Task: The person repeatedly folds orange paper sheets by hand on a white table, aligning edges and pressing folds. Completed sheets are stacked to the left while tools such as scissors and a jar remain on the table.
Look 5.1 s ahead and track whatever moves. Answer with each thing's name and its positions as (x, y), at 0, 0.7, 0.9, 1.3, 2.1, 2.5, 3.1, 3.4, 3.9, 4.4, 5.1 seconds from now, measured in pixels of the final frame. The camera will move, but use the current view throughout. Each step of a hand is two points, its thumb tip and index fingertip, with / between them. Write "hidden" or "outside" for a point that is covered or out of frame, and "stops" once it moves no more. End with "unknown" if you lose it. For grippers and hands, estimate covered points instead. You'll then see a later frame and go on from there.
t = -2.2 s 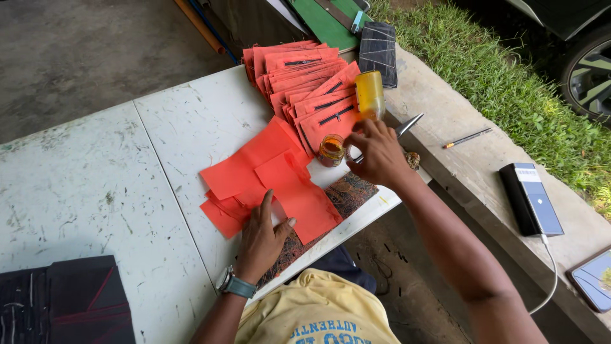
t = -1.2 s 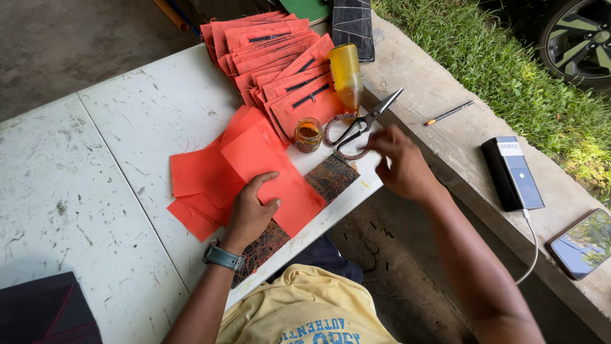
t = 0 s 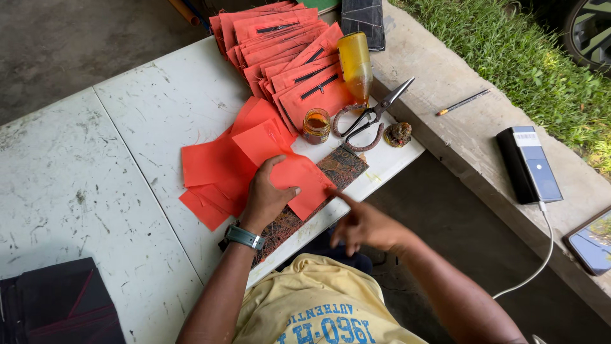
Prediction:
left hand: (299, 190)/(283, 158) (298, 191)/(284, 158) (297, 191)/(284, 159) (294, 192)/(284, 160) (295, 193)/(285, 166) (294, 193)/(285, 167) (294, 194)/(285, 168) (294, 194)/(285, 168) (291, 193)/(282, 167) (291, 190)/(281, 165) (287, 180)/(270, 154)
right hand: (345, 244)/(326, 191) (337, 241)/(310, 203) (347, 221)/(323, 190) (351, 214)/(336, 189) (392, 205)/(375, 175) (363, 163)/(341, 153) (331, 246)/(308, 208) (324, 241)/(302, 210) (391, 195)/(371, 166) (362, 225)/(352, 189) (327, 226)/(301, 200)

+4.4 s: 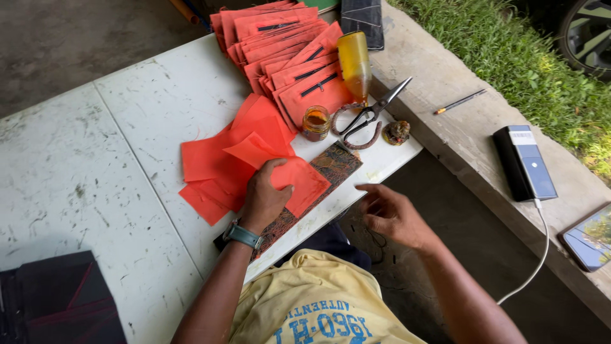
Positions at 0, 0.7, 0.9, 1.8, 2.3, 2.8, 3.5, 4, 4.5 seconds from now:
orange rectangular sheet: (281, 173) (282, 174) (281, 176) (285, 168) (306, 165) (276, 181) (263, 202) (266, 206) (269, 204)
left hand: (292, 186)/(283, 160) (289, 176)/(272, 150) (263, 150)/(248, 142) (272, 162)/(280, 160) (312, 175)/(332, 149) (260, 210)/(245, 193) (242, 232)/(207, 205) (235, 222)/(202, 194) (237, 222)/(211, 194)
right hand: (362, 221)/(353, 185) (327, 222)/(303, 195) (341, 162)/(328, 137) (355, 139)/(326, 120) (371, 122)/(340, 113) (394, 185)/(386, 130) (320, 236)/(300, 189) (312, 227)/(304, 178) (289, 282)/(252, 242)

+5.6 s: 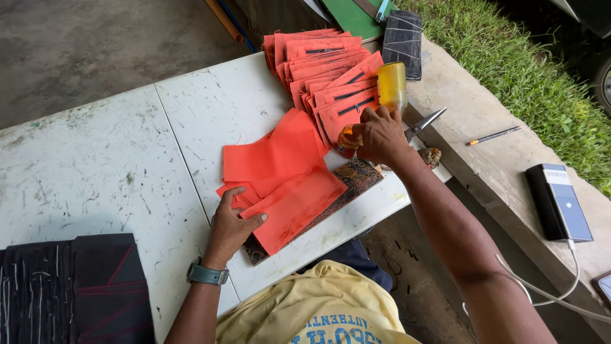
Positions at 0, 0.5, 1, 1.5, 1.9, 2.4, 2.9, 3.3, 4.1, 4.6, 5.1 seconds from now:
orange rectangular sheet: (294, 208) (295, 207) (294, 204) (294, 205) (291, 210) (311, 198) (374, 206) (314, 179) (310, 177) (308, 176) (306, 180)
left hand: (265, 217)/(242, 189) (264, 218)/(241, 189) (263, 216)/(243, 186) (266, 217)/(245, 180) (290, 201)/(277, 162) (323, 179)/(322, 147) (356, 199)/(336, 152) (288, 152)/(265, 142) (279, 147)/(255, 144) (285, 149)/(258, 142) (285, 154)/(261, 143)
right hand: (364, 152)/(356, 138) (369, 195)/(347, 150) (318, 275)/(287, 224) (313, 277)/(276, 249) (346, 227)/(327, 195) (367, 145)/(348, 139) (381, 162)/(363, 141) (402, 188)/(387, 151) (342, 262)/(326, 209) (345, 248)/(320, 211) (366, 221)/(342, 194)

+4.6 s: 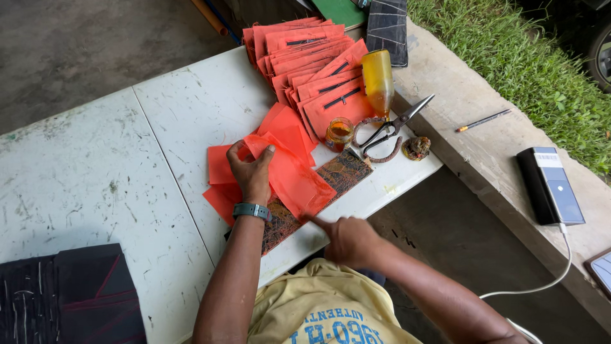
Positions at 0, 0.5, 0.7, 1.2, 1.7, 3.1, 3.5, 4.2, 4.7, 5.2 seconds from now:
orange rectangular sheet: (290, 177) (288, 181) (287, 181) (286, 176) (283, 186) (197, 102) (206, 110) stops
dark mottled rectangular board: (303, 203) (303, 203) (303, 203) (303, 203) (303, 203) (303, 203) (303, 203) (303, 203) (300, 207) (311, 216)
left hand: (270, 149)/(243, 143) (270, 153)/(245, 144) (274, 152)/(248, 139) (280, 149)/(255, 133) (285, 167)/(259, 147) (188, 96)/(164, 81) (190, 97)/(147, 71) (273, 173)/(262, 152) (289, 256)/(264, 194) (287, 261)/(262, 206)
right hand: (336, 246)/(308, 210) (357, 218)/(332, 191) (346, 227)/(323, 194) (331, 230)/(312, 213) (354, 195)/(345, 150) (356, 193)/(337, 151) (358, 201)/(343, 158) (363, 194)/(354, 146) (353, 190)/(342, 144) (357, 173)/(361, 134)

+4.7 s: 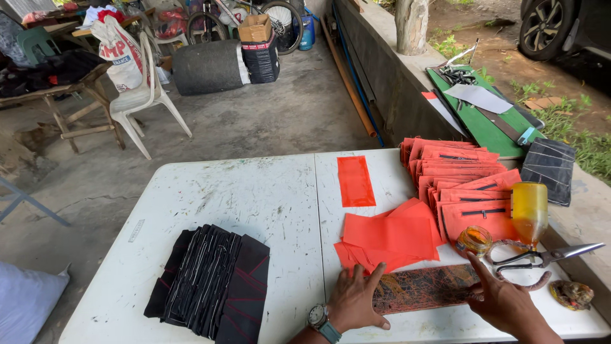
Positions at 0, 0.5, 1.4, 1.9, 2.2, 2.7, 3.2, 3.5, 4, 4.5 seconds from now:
orange rectangular sheet: (388, 234) (388, 234) (384, 235) (392, 235) (434, 251) (436, 265) (424, 287) (425, 295) (442, 275) (422, 287)
dark mottled rectangular board: (412, 290) (427, 299) (426, 292) stops
left hand: (387, 334)/(380, 264) (385, 336)/(378, 272) (349, 225)/(343, 227) (387, 217)/(381, 206) (429, 221)/(432, 203) (391, 265)/(396, 249) (389, 301)/(387, 281) (398, 312)/(404, 289) (428, 298)/(435, 265) (394, 304)/(394, 276)
right hand: (472, 301)/(471, 250) (486, 281)/(499, 244) (415, 317)/(409, 261) (454, 272)/(483, 244) (475, 272)/(431, 268) (504, 285)/(542, 236) (509, 267)/(503, 232) (493, 250)/(471, 240) (519, 269)/(489, 235) (518, 327)/(520, 262)

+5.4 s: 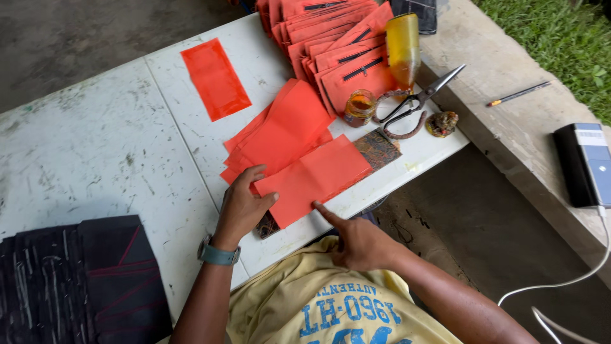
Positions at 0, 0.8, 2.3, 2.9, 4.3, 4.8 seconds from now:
left hand: (276, 196)/(263, 164) (283, 192)/(272, 162) (285, 192)/(270, 164) (283, 192)/(270, 162) (339, 157)/(323, 140) (346, 166)/(341, 160)
right hand: (341, 257)/(320, 197) (354, 229)/(340, 174) (376, 212)/(372, 161) (313, 256)/(284, 211) (387, 115)/(365, 97) (391, 121)/(362, 104)

